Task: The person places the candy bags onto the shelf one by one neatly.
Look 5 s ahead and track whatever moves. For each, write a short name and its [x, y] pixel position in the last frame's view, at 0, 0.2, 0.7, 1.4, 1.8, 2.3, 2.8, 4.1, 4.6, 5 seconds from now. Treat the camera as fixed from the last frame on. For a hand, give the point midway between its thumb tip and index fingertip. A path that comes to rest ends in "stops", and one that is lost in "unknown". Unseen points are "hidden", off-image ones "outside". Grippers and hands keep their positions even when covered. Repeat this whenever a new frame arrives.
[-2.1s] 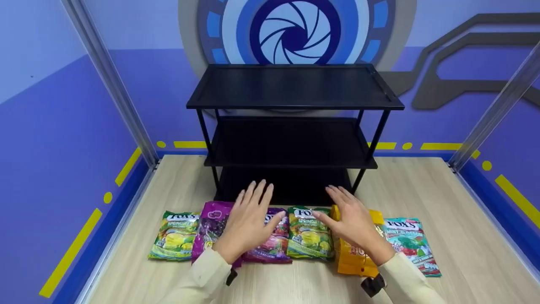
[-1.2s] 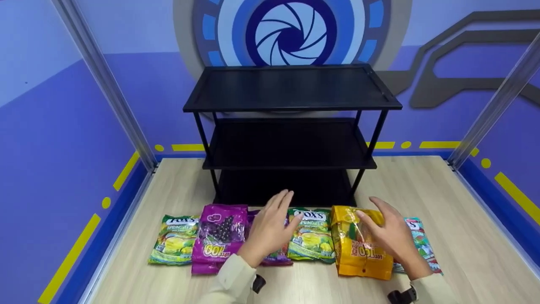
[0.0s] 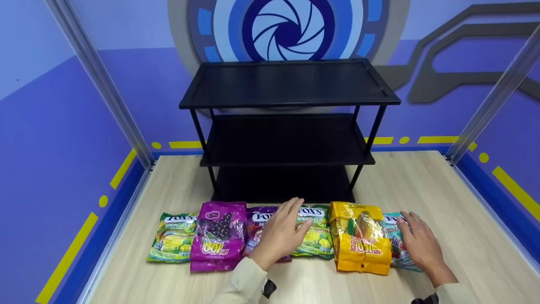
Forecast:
teal Fox's mint candy bag: [403, 241] [403, 241] [403, 241] [403, 241] [403, 240] [403, 240] [403, 238] [404, 223] [391, 220] [381, 219]
right hand: [402, 219] [401, 222] [398, 229] [403, 230] [402, 230] [404, 230] [406, 228] [415, 217] [404, 214] [393, 213]

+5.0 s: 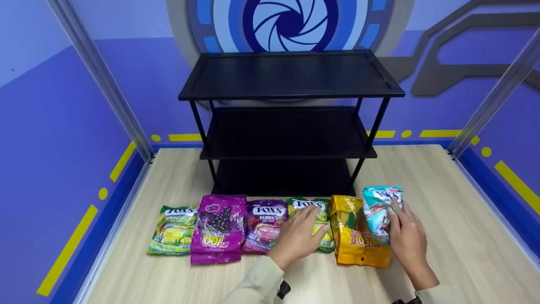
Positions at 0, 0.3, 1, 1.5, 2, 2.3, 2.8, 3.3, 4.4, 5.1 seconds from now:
teal Fox's mint candy bag: [383, 213] [375, 213] [356, 217] [345, 218] [336, 221] [333, 222] [330, 224] [327, 227] [323, 221] [328, 212]
left hand: [326, 218] [328, 218] [331, 216] [329, 211] [324, 204] [327, 205] [327, 206] [319, 204] [313, 196] [316, 196]
right hand: [394, 207] [385, 206] [366, 209] [355, 210] [347, 213] [343, 215] [343, 216] [340, 217] [340, 224] [343, 216]

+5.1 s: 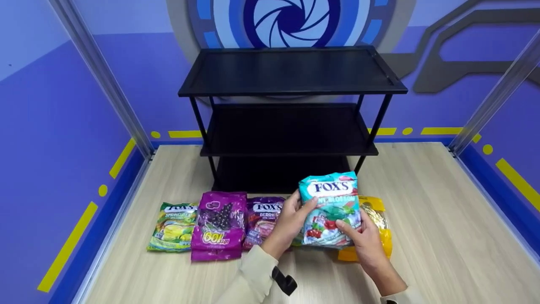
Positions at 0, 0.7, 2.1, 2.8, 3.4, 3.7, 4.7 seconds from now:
teal Fox's mint candy bag: [329, 209] [334, 196] [305, 172] [291, 153] [286, 135] [283, 128] [275, 108]
left hand: [317, 194] [323, 204] [297, 184] [283, 166] [276, 150] [273, 141] [265, 119]
right hand: [343, 214] [348, 203] [337, 192] [322, 174] [317, 159] [314, 150] [294, 132]

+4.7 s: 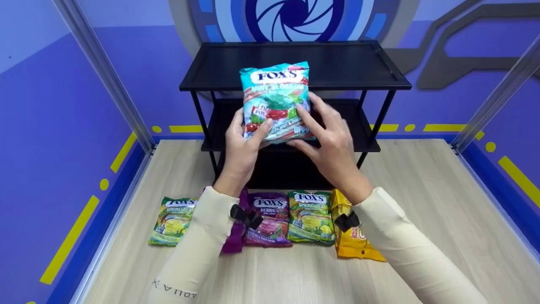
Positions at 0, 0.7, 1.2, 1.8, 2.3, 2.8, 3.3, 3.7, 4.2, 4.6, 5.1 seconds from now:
teal Fox's mint candy bag: [277, 103] [273, 91] [269, 86] [266, 81] [264, 76] [266, 71] stops
left hand: [267, 115] [262, 107] [266, 107] [268, 102] [268, 94] [268, 88] [267, 90] [250, 108] [216, 146] [199, 176] [191, 202]
right hand: [296, 128] [294, 108] [288, 99] [283, 91] [280, 83] [281, 79] stops

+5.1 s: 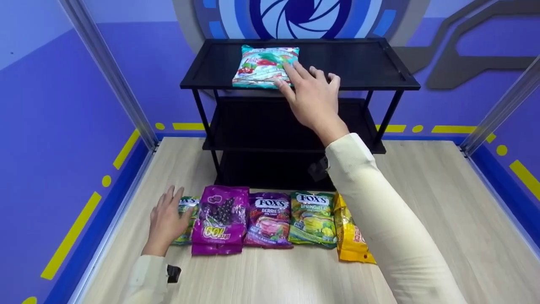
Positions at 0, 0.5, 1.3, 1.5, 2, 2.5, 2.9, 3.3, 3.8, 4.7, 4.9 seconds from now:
green Fox's spring tea candy bag: [177, 220] [177, 220] [177, 220] [177, 220] [176, 219] [177, 219] [177, 219] [177, 219] [178, 209] [225, 198] [241, 197]
left hand: [191, 200] [193, 213] [193, 215] [192, 215] [190, 213] [189, 212] [185, 215] [180, 217] [179, 208] [224, 196] [238, 194]

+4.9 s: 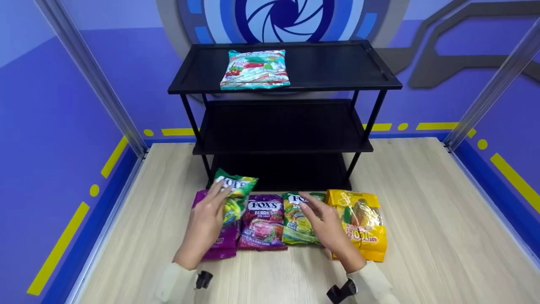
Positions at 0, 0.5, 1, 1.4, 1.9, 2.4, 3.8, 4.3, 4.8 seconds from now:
green Fox's spring tea candy bag: [232, 198] [263, 200] [281, 208] [290, 209] [291, 210] [286, 205] [306, 184] [309, 173] [308, 159]
left hand: [230, 197] [262, 199] [282, 206] [287, 206] [278, 208] [279, 205] [296, 190] [297, 191] [297, 177]
right hand: [303, 202] [294, 205] [293, 204] [301, 202] [306, 196] [304, 199] [313, 197] [317, 184] [327, 180]

